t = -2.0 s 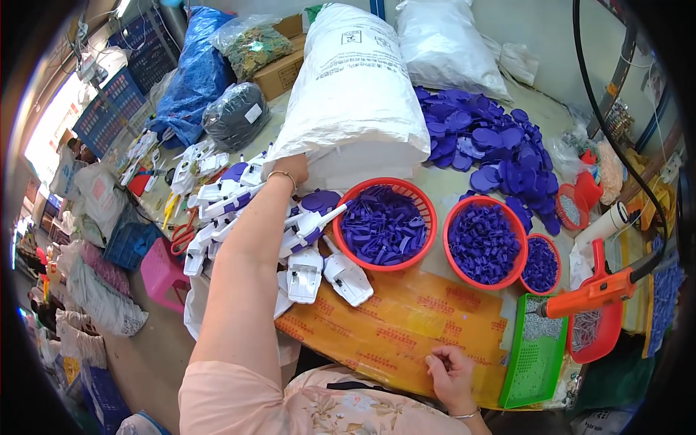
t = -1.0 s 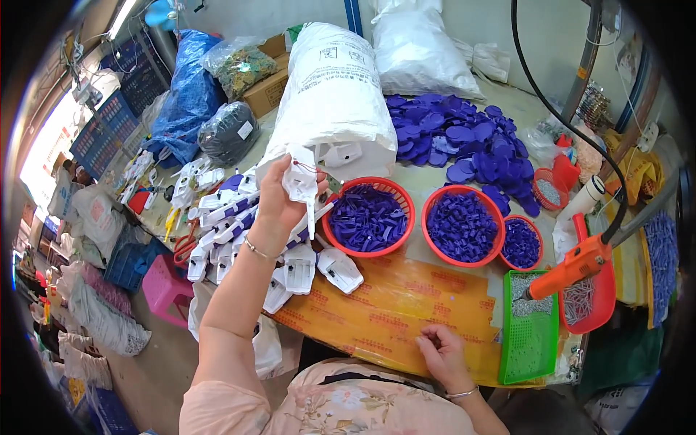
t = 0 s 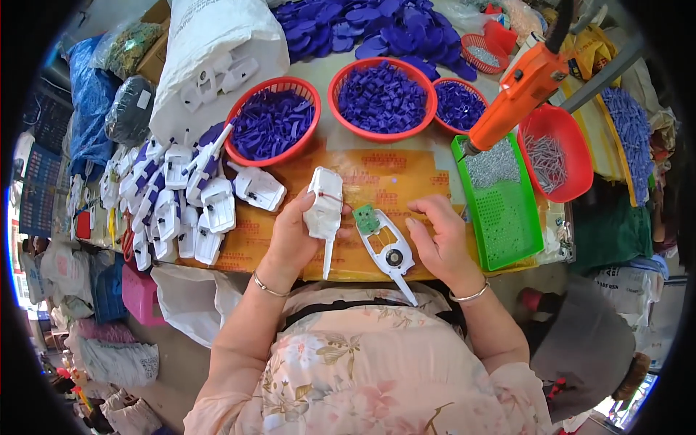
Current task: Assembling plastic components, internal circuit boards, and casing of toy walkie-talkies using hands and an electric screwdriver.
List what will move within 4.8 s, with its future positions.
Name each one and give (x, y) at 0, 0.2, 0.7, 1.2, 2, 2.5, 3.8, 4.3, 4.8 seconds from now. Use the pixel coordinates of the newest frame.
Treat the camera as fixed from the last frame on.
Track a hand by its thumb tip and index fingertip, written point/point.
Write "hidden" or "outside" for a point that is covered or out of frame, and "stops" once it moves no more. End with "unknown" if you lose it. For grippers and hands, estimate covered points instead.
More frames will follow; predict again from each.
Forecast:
white walkie-talkie back casing: (324, 207) (320, 211) (350, 214) (351, 197) (354, 241) (355, 254) (367, 257) (367, 250) (375, 254)
small green circuit board: (367, 219) (366, 220) (386, 221) (370, 214) (370, 224) (372, 234) (398, 228) (397, 224) (387, 237)
left hand: (316, 197)/(334, 184) (319, 221)/(325, 188) (326, 213)/(342, 188) (314, 169)/(367, 177) (360, 200)/(374, 214) (358, 242)/(375, 227) (369, 245)/(385, 230) (367, 243)/(378, 220) (377, 251)/(382, 223)
right hand: (416, 223)/(415, 205) (385, 215)/(375, 197) (392, 213)/(386, 204) (382, 207)/(375, 207) (375, 208)/(382, 212) (383, 228)/(383, 224) (411, 220)/(410, 219) (409, 219)/(410, 217) (402, 229)/(404, 224)

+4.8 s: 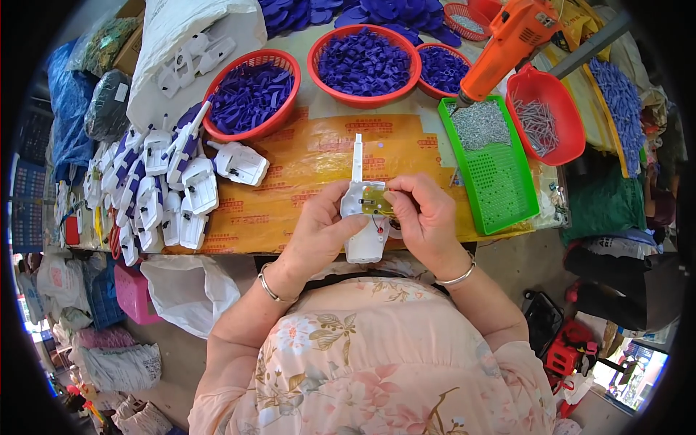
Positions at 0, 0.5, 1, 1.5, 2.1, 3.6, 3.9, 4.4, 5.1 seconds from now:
white walkie-talkie back casing: (365, 222) (369, 228) (365, 233) (360, 230) (358, 237) (356, 250) stops
small green circuit board: (376, 202) (369, 206) (365, 214) (359, 210) (356, 217) (353, 232) stops
left hand: (367, 218)/(370, 189) (357, 220)/(376, 197) (357, 230)/(381, 205) (349, 223)/(375, 198) (346, 230)/(372, 212) (341, 247)/(362, 221) (342, 248)/(362, 222) (345, 246)/(366, 220) (345, 248)/(369, 218)
right hand: (392, 193)/(393, 188) (384, 202)/(386, 192) (380, 212)/(380, 201) (377, 209)/(379, 201) (376, 215)/(381, 214) (368, 232)/(373, 224) (367, 230)/(372, 222) (369, 229)/(373, 224) (369, 234)/(379, 232)

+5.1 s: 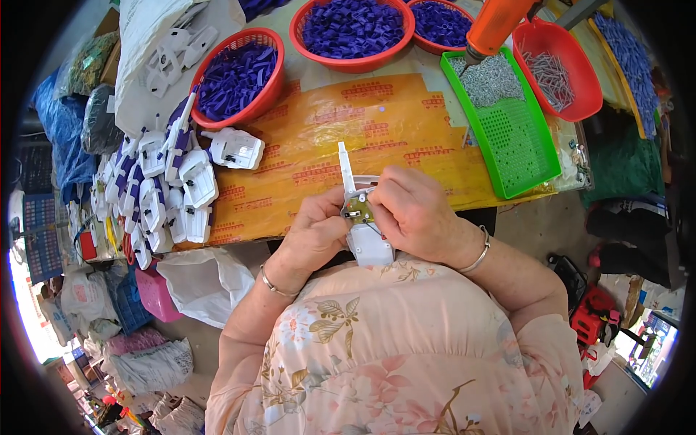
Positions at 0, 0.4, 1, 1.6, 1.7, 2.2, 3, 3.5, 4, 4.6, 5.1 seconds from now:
white walkie-talkie back casing: (368, 228) (366, 223) (367, 211) (371, 185) (370, 184) (376, 186) (387, 190) (388, 190) (393, 188) stops
small green circuit board: (360, 210) (361, 203) (362, 189) (367, 165) (365, 164) (370, 165) (383, 167) (383, 168) (389, 167) stops
orange electric screwdriver: (499, 22) (499, 22) (499, 22) (544, 28) (572, 48) (588, 83) (582, 110) (580, 110) (604, 123) (515, 114) (504, 121)
left hand: (354, 225)/(377, 189) (352, 220)/(374, 188) (356, 208)/(376, 179) (362, 178)/(380, 155) (362, 178)/(381, 155) (364, 180)/(383, 157) (377, 182)/(397, 158) (377, 182)/(398, 158) (386, 180)/(404, 157) stops
right hand: (377, 207)/(388, 204) (388, 191)/(384, 178) (479, 141)/(495, 117) (504, 77)/(501, 31) (523, 97)/(522, 34) (549, 126)/(548, 90) (547, 106)/(554, 103) (548, 105)/(551, 108) (565, 141)/(548, 105) (421, 188)/(442, 117) (409, 177)/(434, 124)

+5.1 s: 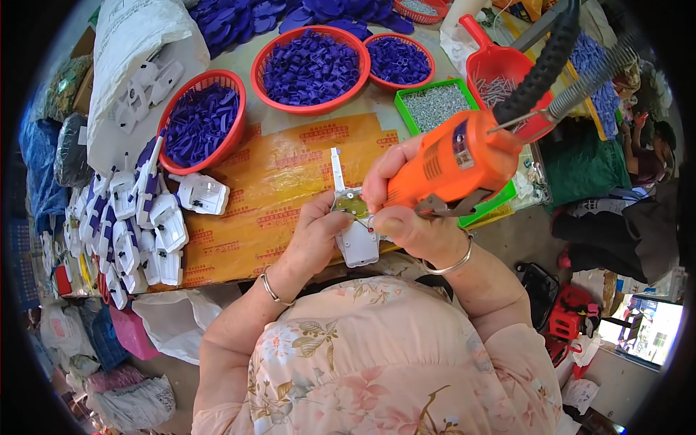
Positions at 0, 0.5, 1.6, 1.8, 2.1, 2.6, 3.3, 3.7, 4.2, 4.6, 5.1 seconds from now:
white walkie-talkie back casing: (355, 227) (355, 227) (354, 230) (353, 230) (349, 229) (334, 231) (322, 233) (326, 239) (325, 241) (328, 245) (332, 241)
small green circuit board: (351, 207) (350, 206) (344, 203) (344, 204) (346, 206) (331, 211) (319, 213) (325, 218) (328, 228) (334, 234) hidden
orange electric screwdriver: (451, 165) (450, 168) (441, 175) (442, 177) (450, 156) (451, 22) stops
left hand: (350, 218)/(365, 195) (349, 217)/(364, 196) (346, 218)/(361, 201) (345, 219)/(362, 198) (343, 218)/(360, 196) (328, 232)/(344, 200) (309, 225)/(327, 199) (315, 226)/(332, 202) (323, 228)/(325, 212) stops
right hand: (363, 227)/(386, 172) (360, 225)/(383, 178) (355, 231)/(370, 188) (356, 230)/(367, 173) (368, 244)/(376, 175) (378, 198)/(380, 183) (347, 186)/(343, 179) (334, 203)/(326, 196) (338, 230)/(337, 217) (342, 229)/(342, 219) (337, 223)/(342, 219)

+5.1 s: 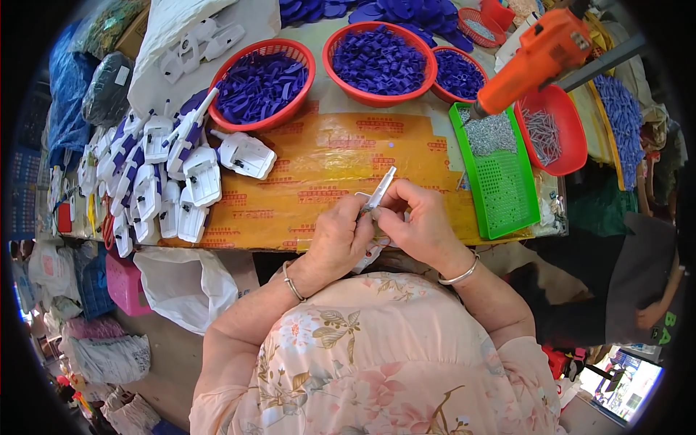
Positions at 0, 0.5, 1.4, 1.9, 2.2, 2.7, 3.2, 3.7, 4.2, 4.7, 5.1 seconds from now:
white walkie-talkie back casing: (369, 228) (373, 230) (363, 236) (349, 230) (351, 221) (361, 234) stops
small green circuit board: hidden hidden (368, 225) (355, 219) (352, 204) (361, 218) stops
thin metal antenna spring: hidden hidden (463, 183) (443, 183) (429, 183) (402, 183) (369, 177) (369, 177) (363, 181) hidden hidden
left hand: (366, 216)/(369, 202) (367, 217)/(370, 208) (364, 212)/(372, 206) (349, 194)/(351, 206) (342, 180)/(349, 188) (349, 193)/(360, 195) (353, 187)/(368, 190) (353, 188)/(370, 189) (353, 186)/(368, 189) (357, 190)/(372, 191) (358, 190)/(371, 191)
right hand: (380, 211)/(385, 208) (381, 208)/(385, 210) (374, 207)/(379, 207) (456, 196)/(455, 190) (435, 191)/(436, 190) (404, 190)/(393, 179) (365, 188)/(367, 181) (365, 181)/(370, 179) (364, 180)/(372, 186) (360, 179)/(369, 183) (356, 178)/(366, 185)

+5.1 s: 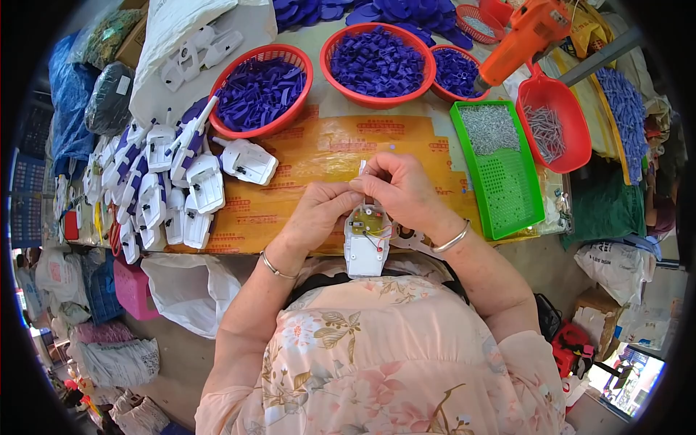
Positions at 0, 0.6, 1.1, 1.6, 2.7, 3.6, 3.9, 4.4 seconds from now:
small green circuit board: (368, 222) (365, 223) (364, 221) (363, 221) (363, 222) (355, 220) stops
orange electric screwdriver: (524, 41) (524, 41) (524, 41) (524, 41) (513, 80) (579, 147) (576, 150) (571, 147)
thin metal antenna spring: hidden hidden hidden hidden (357, 191) (351, 184) (344, 181) (345, 181)
left hand: (359, 194)/(373, 194) (357, 194)/(370, 199) (356, 194)/(368, 199) (353, 192)/(364, 200) (353, 196)/(363, 206) (341, 192)/(351, 201) (335, 191)/(346, 200) (336, 191)/(346, 202)
right hand: (356, 182)/(367, 188) (353, 182)/(362, 188) (351, 181)/(360, 185) (353, 179)/(362, 184) (547, 121)/(512, 76) (557, 152)/(554, 141) (541, 136)/(553, 140) (546, 129)/(551, 140)

